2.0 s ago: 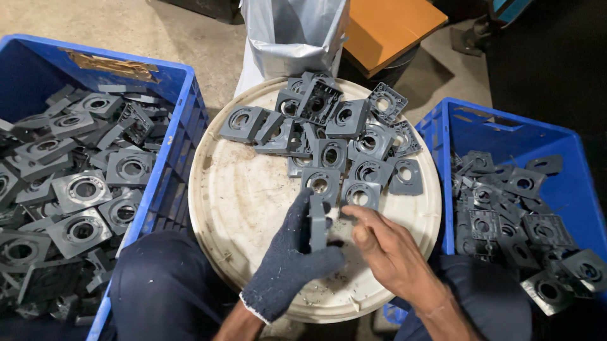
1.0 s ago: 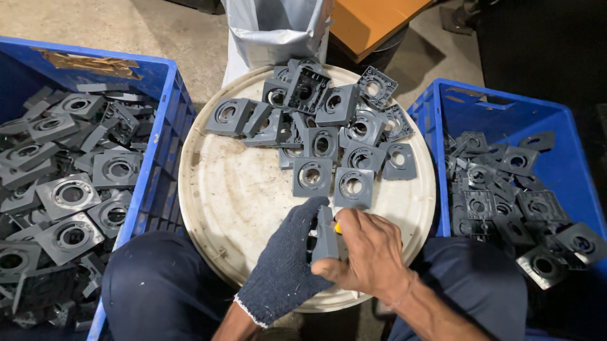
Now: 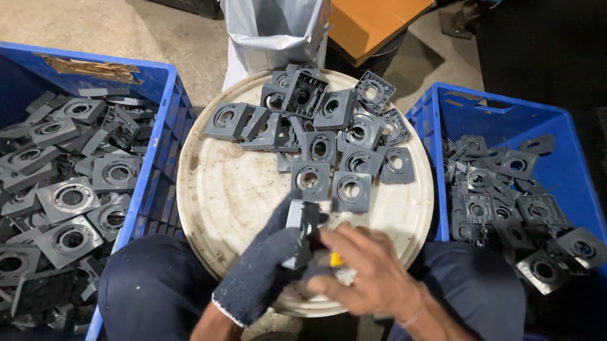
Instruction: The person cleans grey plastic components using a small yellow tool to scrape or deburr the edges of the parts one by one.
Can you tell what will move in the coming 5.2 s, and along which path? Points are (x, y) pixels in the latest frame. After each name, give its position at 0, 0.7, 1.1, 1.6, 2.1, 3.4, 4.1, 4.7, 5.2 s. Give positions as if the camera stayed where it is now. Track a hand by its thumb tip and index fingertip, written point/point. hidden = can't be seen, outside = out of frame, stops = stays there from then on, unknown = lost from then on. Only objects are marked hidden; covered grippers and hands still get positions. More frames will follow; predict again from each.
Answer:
small yellow utility knife: (337, 258) (318, 261) (328, 243) (340, 221) (346, 249) (327, 255) (320, 174) (339, 221) (330, 234)
grey square plastic part: (300, 233) (303, 231) (312, 237) (316, 247) (315, 239) (297, 235) (39, 166) stops
grey square plastic part: (310, 180) (310, 180) (310, 180) (310, 180) (310, 180) (310, 180) (301, 184) (291, 226) (318, 241)
left hand: (290, 241)/(296, 202) (331, 281)/(309, 196) (332, 289)/(316, 198) (336, 302)/(327, 204) (333, 294)/(317, 195) (283, 220)/(283, 199) (312, 236)/(273, 183) (321, 257)/(289, 189) (332, 272)/(311, 203)
right hand: (322, 272)/(324, 238) (331, 261)/(323, 254) (335, 249)/(325, 243) (345, 225)/(340, 222) (329, 258)/(324, 255) (306, 269)/(334, 250) (310, 183)/(318, 169) (332, 229)/(330, 207) (309, 273)/(336, 234)

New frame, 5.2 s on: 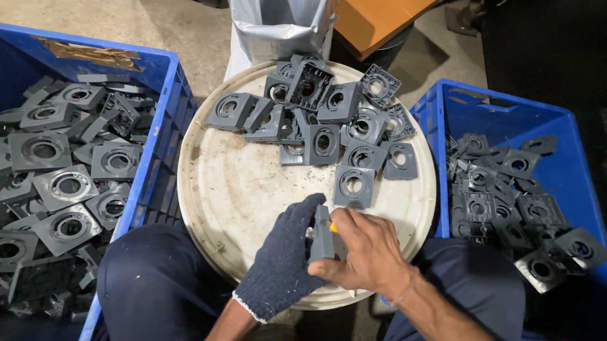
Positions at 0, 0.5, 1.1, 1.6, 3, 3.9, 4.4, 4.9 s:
small yellow utility knife: (334, 227) (330, 242) (371, 215) (338, 222) (351, 223) (318, 255) (338, 219) (416, 186)
grey square plastic part: (322, 235) (314, 230) (336, 260) (304, 222) (321, 228) (303, 220) (319, 236) (70, 180)
left hand: (334, 266)/(315, 196) (331, 261)/(307, 197) (322, 238)/(329, 220) (287, 208)/(286, 192) (349, 266)/(315, 193) (330, 277)/(309, 186) (340, 295)/(330, 196) (175, 194)/(168, 142)
right hand: (312, 266)/(339, 228) (308, 252)/(338, 245) (345, 229)/(348, 232) (327, 236)/(339, 213) (345, 228)/(335, 215) (329, 258)/(321, 249) (345, 228)/(338, 223) (390, 174)/(391, 176)

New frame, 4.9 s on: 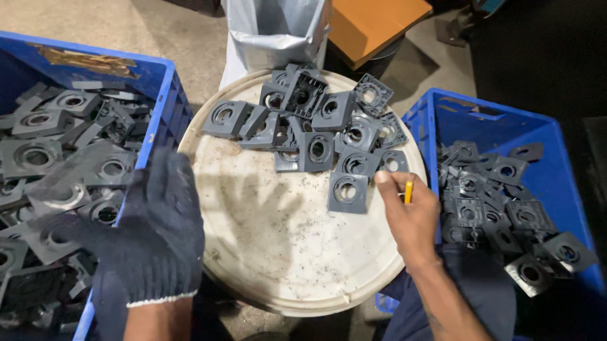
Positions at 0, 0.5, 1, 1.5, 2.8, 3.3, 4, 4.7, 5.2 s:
small yellow utility knife: (408, 192) (370, 197) (346, 200) (343, 215) (325, 246) (359, 233) (336, 218) (320, 251) (316, 266)
grey square plastic part: (64, 188) (104, 205) stops
grey square plastic part: (348, 192) (322, 201) (320, 206) (319, 225) (308, 232) (317, 214) (312, 244) (300, 231) (304, 240)
left hand: (171, 201)/(165, 150) (324, 243)/(286, 192) (325, 250)/(300, 202) (327, 264)/(303, 198) (319, 266)/(306, 200) (312, 237)/(284, 189) (340, 289)/(320, 203) (329, 288)/(310, 196) (328, 295)/(312, 201)
right hand: (383, 181)/(384, 182) (346, 200)/(358, 192) (328, 203)/(345, 191) (320, 225)/(331, 225) (306, 252)/(334, 248) (336, 230)/(340, 226) (342, 220)/(338, 218) (328, 255)/(320, 244) (322, 270)/(318, 259)

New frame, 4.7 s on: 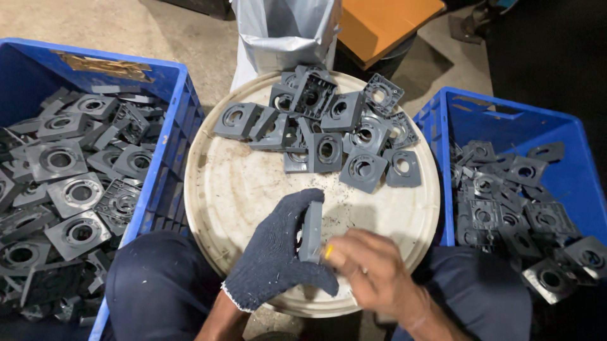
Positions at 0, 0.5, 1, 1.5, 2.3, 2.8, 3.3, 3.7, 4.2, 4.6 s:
small yellow utility knife: (328, 252) (323, 267) (322, 267) (361, 237) (332, 233) (327, 249) (381, 206) (371, 207) (387, 196) (389, 196)
grey square plastic part: (309, 232) (313, 242) (306, 240) (322, 233) (307, 232) (295, 227) (53, 159) stops
grey square plastic part: hidden hidden hidden hidden hidden hidden hidden hidden (267, 164) (252, 205)
grey square plastic part: (326, 152) (326, 152) (326, 152) (326, 152) (326, 152) (326, 152) (326, 152) (326, 152) (330, 187) hidden
grey square plastic part: (297, 159) (297, 159) (297, 159) (297, 159) (297, 159) (297, 159) (297, 159) (297, 159) (284, 200) hidden
grey square plastic part: (312, 97) (312, 97) (312, 97) (312, 97) (312, 97) (312, 97) (312, 97) (321, 101) (312, 150) hidden
left hand: (337, 290)/(318, 197) (336, 297)/(320, 202) (335, 288)/(315, 199) (340, 266)/(311, 189) (292, 213)/(293, 195) (270, 213)/(275, 197) (248, 136)/(245, 119) (338, 66)/(327, 62) (320, 125)/(320, 121) (359, 210)/(353, 191)
right hand: (336, 257)/(328, 245) (329, 271)/(326, 260) (328, 271)/(326, 263) (339, 240)/(325, 244) (312, 271)/(339, 228) (312, 257)/(334, 250) (359, 201)/(379, 210) (353, 201)/(368, 203) (368, 192)/(379, 199) (370, 190)/(382, 197)

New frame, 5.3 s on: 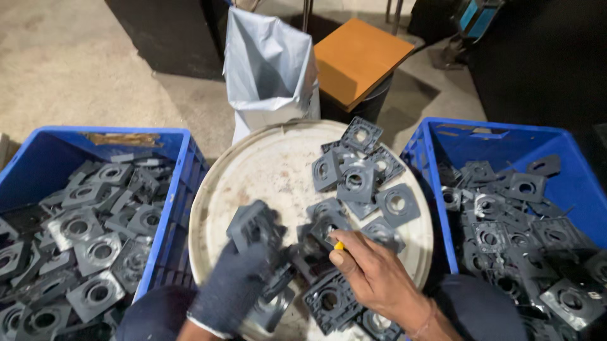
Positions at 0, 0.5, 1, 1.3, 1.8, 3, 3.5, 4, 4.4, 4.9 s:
small yellow utility knife: (340, 247) (322, 277) (316, 280) (316, 291) (326, 327) (324, 270) (305, 319) (324, 271) (301, 326) (353, 289)
grey square plastic part: (258, 230) (300, 285) (295, 288) (292, 281) (281, 287) (295, 293) (282, 287) (293, 299) (279, 294) (290, 285)
left hand: (270, 244)/(269, 212) (321, 314)/(297, 250) (315, 311)/(295, 253) (311, 304)/(288, 245) (297, 294)/(296, 257) outside/(305, 251) (321, 339)/(295, 245) outside/(310, 257) outside/(299, 251) (295, 284)/(285, 232)
right hand: (337, 255)/(336, 237) (301, 322)/(324, 274) (297, 318)/(326, 285) (294, 310)/(325, 297) (306, 323)/(306, 293) (330, 273)/(328, 268) (309, 320)/(312, 312) (326, 271)/(325, 266) (306, 325)/(303, 311) (331, 291)/(321, 290)

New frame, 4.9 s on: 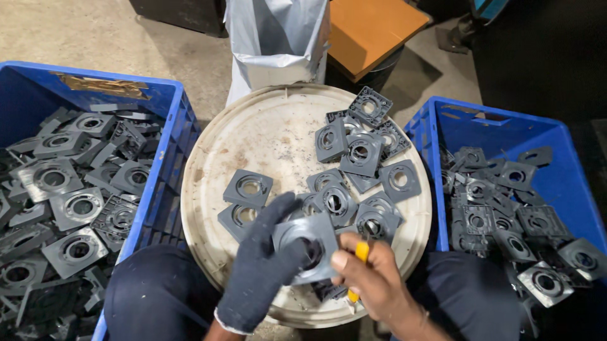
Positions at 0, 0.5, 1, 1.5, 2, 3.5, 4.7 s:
small yellow utility knife: (360, 258) (334, 242) (327, 256) (382, 234) (370, 272) (342, 255) (333, 287)
grey square plastic part: (306, 248) (295, 252) (288, 262) (63, 172) (43, 182) stops
grey square plastic part: hidden hidden hidden (329, 269) (323, 273) (317, 259) (305, 258)
left hand: (307, 248)/(294, 196) (285, 232)/(288, 206) (285, 241)/(284, 213) (125, 214)/(159, 188) (316, 298)/(317, 235) (341, 308)/(314, 221) (331, 279)/(313, 219)
right hand: (339, 258)/(326, 257) (323, 257)/(331, 232) (306, 300)/(335, 249) (358, 236)/(373, 234) (341, 285)/(335, 260) (347, 262)/(338, 251) (314, 330)/(331, 274)

